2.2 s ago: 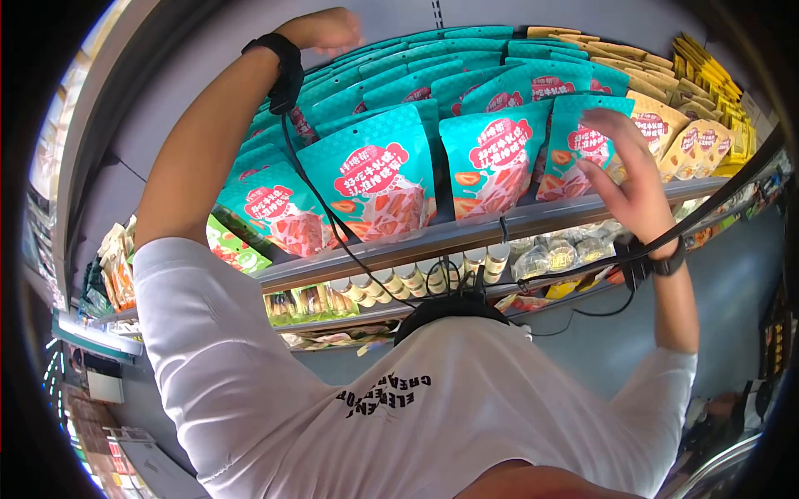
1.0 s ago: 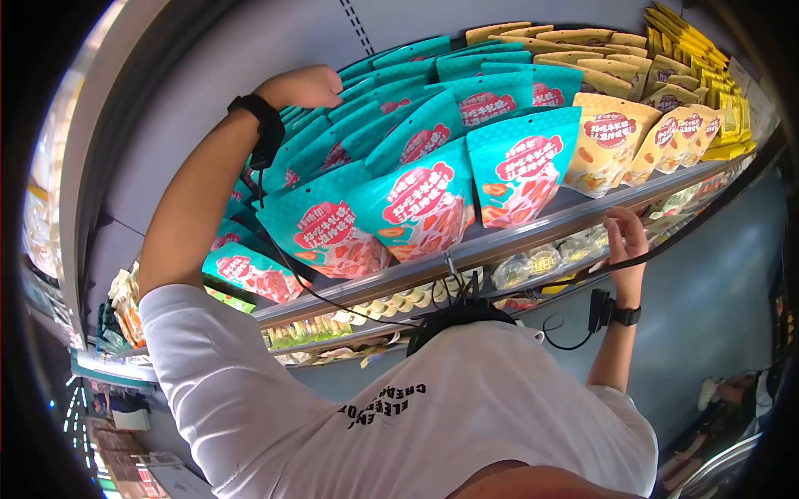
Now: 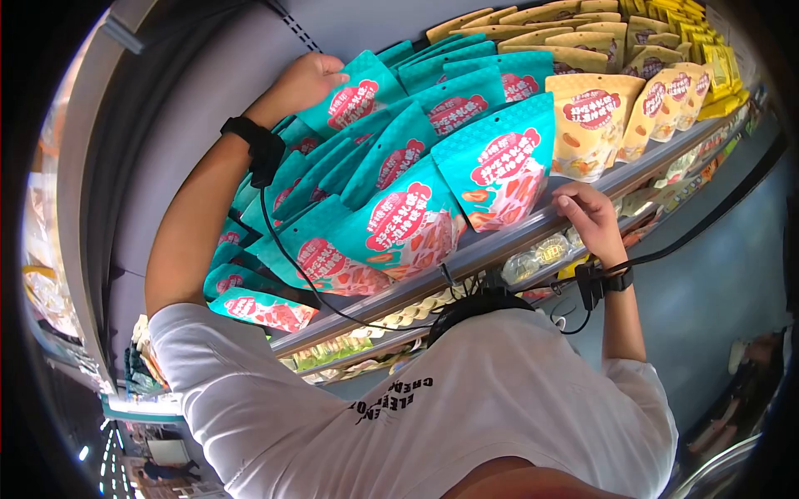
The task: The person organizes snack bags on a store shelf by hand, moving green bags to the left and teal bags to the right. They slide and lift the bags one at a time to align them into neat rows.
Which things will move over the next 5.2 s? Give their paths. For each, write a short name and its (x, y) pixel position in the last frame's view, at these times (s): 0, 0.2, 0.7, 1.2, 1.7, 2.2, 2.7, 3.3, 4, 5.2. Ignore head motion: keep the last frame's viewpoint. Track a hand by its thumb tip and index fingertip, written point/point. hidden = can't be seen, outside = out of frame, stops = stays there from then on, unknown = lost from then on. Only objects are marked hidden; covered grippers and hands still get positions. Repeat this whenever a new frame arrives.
teal strawberry snack bag: (352, 100) (370, 104) (288, 144) hidden hidden hidden hidden hidden hidden hidden
teal strawberry snack bag: hidden hidden (272, 199) (289, 221) (281, 201) (286, 211) hidden hidden hidden hidden
teal strawberry snack bag: (322, 254) (322, 254) (322, 254) (322, 254) (322, 254) (322, 254) (322, 254) (326, 260) (306, 266) (318, 262)
left hand: (348, 78)/(342, 84) (365, 91)/(347, 99) (274, 153)/(272, 152) (273, 199)/(270, 206) (233, 205)/(232, 202) (232, 223)/(231, 218) (245, 265)/(242, 245) (253, 251)/(242, 251) (250, 245)/(251, 246) (270, 264)/(267, 242)
right hand: (561, 199)/(555, 196) (560, 201)/(554, 197) (561, 201)/(554, 196) (561, 198)/(554, 193) (562, 200)/(555, 191) (561, 195)/(554, 188) (551, 174)/(543, 169) (309, 243)/(297, 224) (270, 246)/(282, 244) (278, 200)/(283, 179)

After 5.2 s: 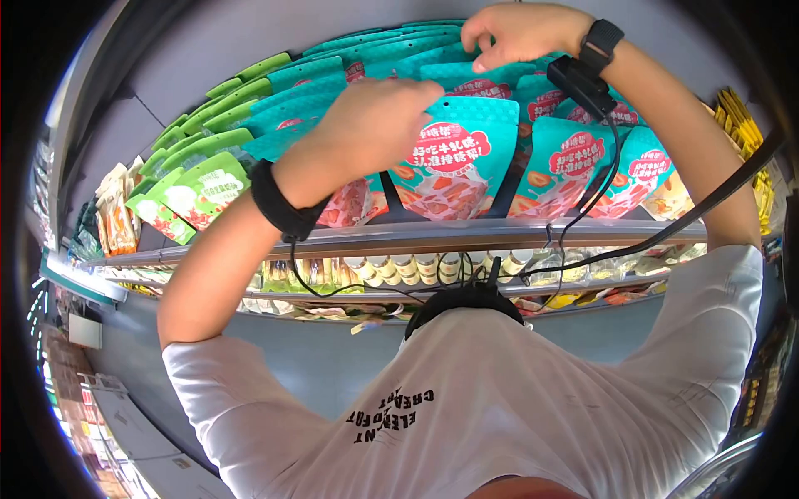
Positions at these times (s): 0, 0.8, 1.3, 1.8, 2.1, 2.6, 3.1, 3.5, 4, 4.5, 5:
teal strawberry snack bag: (481, 85) (460, 72) (435, 84) (430, 76) (430, 76) hidden hidden hidden hidden hidden hidden
teal strawberry snack bag: hidden hidden hidden hidden hidden (408, 45) (430, 28) (429, 55) hidden hidden hidden
teal strawberry snack bag: (343, 190) (343, 190) (343, 190) (343, 190) (343, 190) (343, 190) (343, 190) (343, 190) (343, 190) (343, 190) (314, 175)
left hand: (418, 121)/(433, 96) (409, 120)/(427, 108) (412, 117)/(423, 105) (372, 26)/(366, 25) (396, 27)/(384, 25) (412, 44)/(410, 41) (434, 11)/(434, 17) (449, 41)/(443, 40) outside (319, 120)/(312, 108) (277, 148)/(285, 130)
right hand: (475, 68)/(481, 56) (442, 44)/(462, 49) (428, 61)/(449, 54) (480, 36)/(482, 31) (469, 47)/(473, 43) (466, 45)/(467, 45) (460, 45)/(458, 44) (462, 57)/(466, 54) (545, 1)/(549, 6) (590, 67)/(587, 63) (618, 144)/(618, 136)

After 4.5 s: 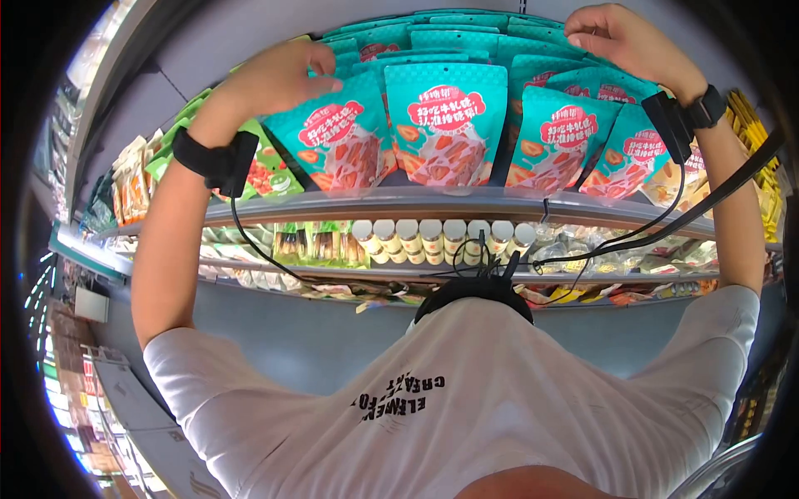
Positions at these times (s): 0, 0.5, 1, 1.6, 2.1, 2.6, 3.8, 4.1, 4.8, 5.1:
green snack bag: hidden hidden hidden hidden hidden hidden (291, 46) (291, 46) (327, 41) (322, 43)
left hand: (333, 84)/(327, 75) (295, 109)/(302, 95) (289, 97)/(291, 96) (296, 107)/(304, 71) (403, 59)/(408, 47) (425, 56)/(425, 52) (300, 25)/(308, 25) (317, 36)/(322, 33) (352, 36)/(358, 29) (348, 40)/(348, 35)
right hand: (571, 40)/(571, 38) (599, 106)/(601, 101) (547, 128)/(548, 126) (444, 70)/(446, 56) (446, 75)/(445, 59) (443, 80)/(434, 73) (592, 120)/(597, 91) (650, 306)/(662, 302) (607, 312)/(617, 310) (592, 309)/(594, 309)

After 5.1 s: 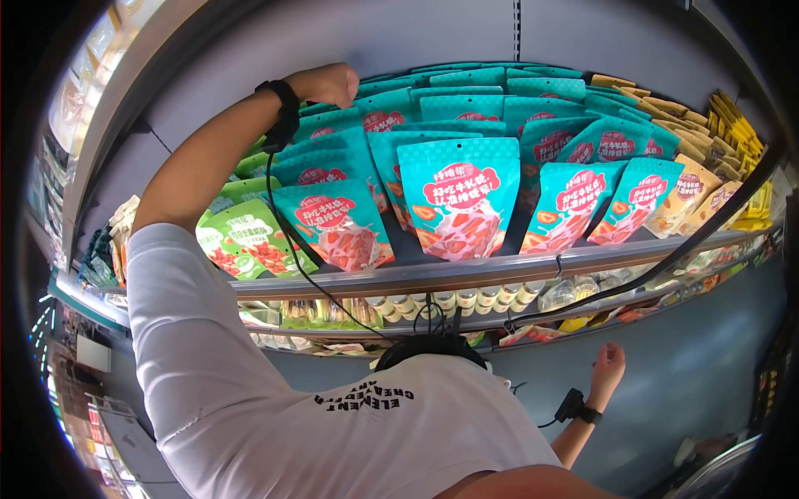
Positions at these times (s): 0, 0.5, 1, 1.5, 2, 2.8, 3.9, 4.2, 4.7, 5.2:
green snack bag: (318, 110) (313, 110) (281, 123) hidden hidden hidden hidden hidden hidden hidden
teal strawberry snack bag: (382, 115) (382, 115) (382, 115) (382, 115) (382, 115) (382, 115) (397, 100) (399, 99) (388, 96) (355, 95)
left hand: (346, 107)/(345, 101) (338, 104)/(328, 98) (305, 106)/(302, 105) (305, 110)/(311, 105) (338, 108)/(349, 96) (355, 107)/(367, 95) (381, 86)/(376, 92) (383, 84)/(379, 92) (371, 83)/(356, 96) (348, 82)/(328, 96)
right hand: (605, 346)/(608, 344) (597, 351)/(598, 350) (594, 346)/(595, 346) (590, 348)/(591, 347) (588, 354)/(591, 351) (585, 353)/(589, 348) (582, 362)/(585, 360) (580, 368)/(582, 365) (572, 365)/(574, 361) (568, 362)/(569, 359)

